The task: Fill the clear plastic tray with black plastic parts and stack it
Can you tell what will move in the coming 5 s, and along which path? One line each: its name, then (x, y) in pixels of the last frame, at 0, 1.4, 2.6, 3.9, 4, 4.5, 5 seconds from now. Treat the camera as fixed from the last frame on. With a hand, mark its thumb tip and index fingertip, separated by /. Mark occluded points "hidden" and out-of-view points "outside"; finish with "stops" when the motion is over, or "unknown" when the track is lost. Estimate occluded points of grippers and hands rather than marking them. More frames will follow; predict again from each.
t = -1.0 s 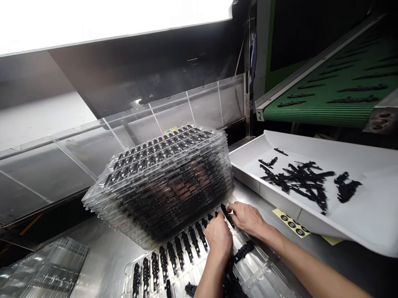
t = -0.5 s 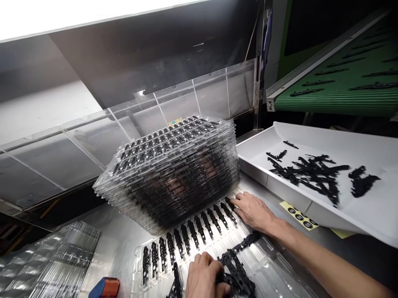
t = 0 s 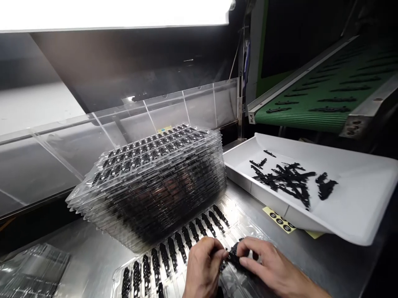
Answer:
black plastic part: (235, 253) (277, 263) (298, 287) outside stops
black plastic part: hidden (266, 292) (279, 292) outside outside stops
black plastic part: hidden (253, 264) (253, 264) (253, 264) (253, 264) (240, 261) (236, 243)
black plastic part: hidden hidden hidden (242, 271) (242, 271) (248, 239) (254, 242)
left hand: (223, 250)/(225, 257) (256, 254)/(253, 263) (249, 259)/(239, 259) (254, 294)/(262, 289) (240, 288)/(247, 278) (219, 258)/(223, 258) (227, 245)/(227, 238)
right hand: (241, 256)/(239, 262) (288, 270)/(276, 261) (279, 266)/(271, 263) (264, 272)/(260, 276) (252, 272)/(249, 268) (243, 240)/(240, 243) (256, 231)/(250, 239)

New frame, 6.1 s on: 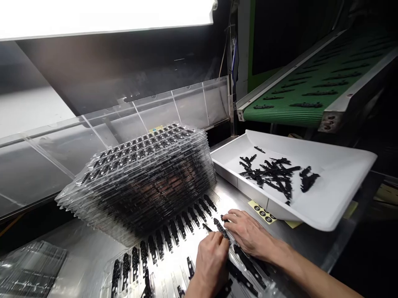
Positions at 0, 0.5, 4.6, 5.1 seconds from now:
black plastic part: hidden hidden (216, 275) (202, 237)
left hand: (223, 250)/(229, 251) (211, 237)/(218, 237) unknown
right hand: (231, 228)/(224, 230) (226, 236)/(222, 232) (219, 266)/(220, 269) (209, 245)/(211, 252)

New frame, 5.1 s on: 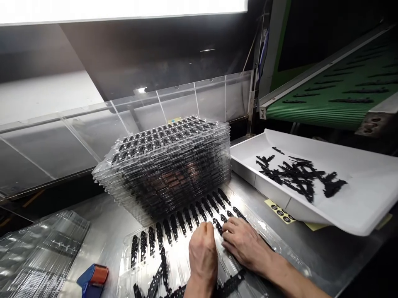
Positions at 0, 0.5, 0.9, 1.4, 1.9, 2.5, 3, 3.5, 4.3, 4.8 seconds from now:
black plastic part: hidden hidden hidden (214, 266) (214, 266) (246, 265) (243, 261) (235, 267) hidden hidden
black plastic part: hidden (232, 281) (232, 281) (227, 285) (222, 289) (232, 269) (238, 286) (234, 292) (212, 248) (204, 238)
left hand: (203, 236)/(213, 227) (219, 248)/(223, 237) (214, 236)/(221, 229) (203, 255)/(209, 249) (212, 278)/(213, 286) (220, 261)/(229, 259) (224, 263)/(227, 256) (219, 260)/(231, 257) (207, 254)/(203, 245) unknown
right hand: (226, 235)/(226, 241) (260, 262)/(246, 253) (257, 256)/(250, 257) (221, 292)/(226, 292) (237, 286)/(242, 297) (251, 258)/(239, 258) (256, 268)/(245, 264) (250, 289)/(241, 284) (220, 251)/(212, 246) (214, 255)/(209, 250)

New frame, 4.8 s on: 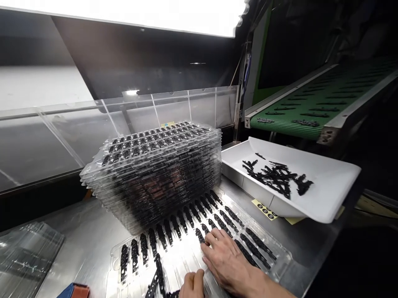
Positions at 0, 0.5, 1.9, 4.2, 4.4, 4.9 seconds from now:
black plastic part: hidden (204, 284) (192, 292) (202, 289) outside outside
black plastic part: (153, 284) (153, 284) (153, 284) (153, 284) (153, 284) (179, 260)
right hand: (210, 254)/(204, 250) (206, 287)/(204, 284) (199, 279)/(198, 293) (218, 291)/outside (211, 293)/outside (187, 261)/(185, 272)

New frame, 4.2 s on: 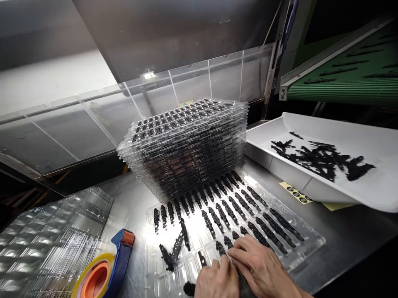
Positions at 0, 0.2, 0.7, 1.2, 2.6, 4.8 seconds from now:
black plastic part: (222, 251) (227, 261) (227, 261) hidden hidden hidden
black plastic part: (177, 247) (177, 247) (200, 226) (202, 231) hidden (198, 230)
black plastic part: (185, 234) (185, 234) (185, 234) (179, 224) (183, 241) (183, 241)
black plastic part: (166, 257) (166, 257) hidden hidden (155, 246) (145, 252)
right hand: (238, 255)/(234, 264) (231, 255)/(225, 258) (209, 227)/(207, 236) (197, 222)/(193, 219) (196, 236)/(193, 238) unknown

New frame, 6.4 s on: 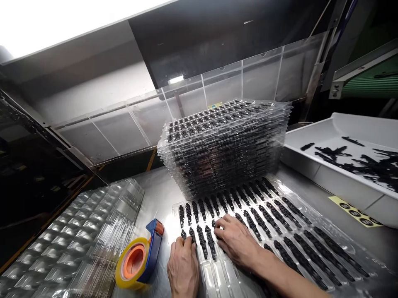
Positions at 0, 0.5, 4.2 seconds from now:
left hand: (188, 245)/(191, 241) (206, 249)/(211, 237) unknown
right hand: (220, 239)/(217, 238) (230, 241)/(221, 236) (220, 279)/(223, 293)

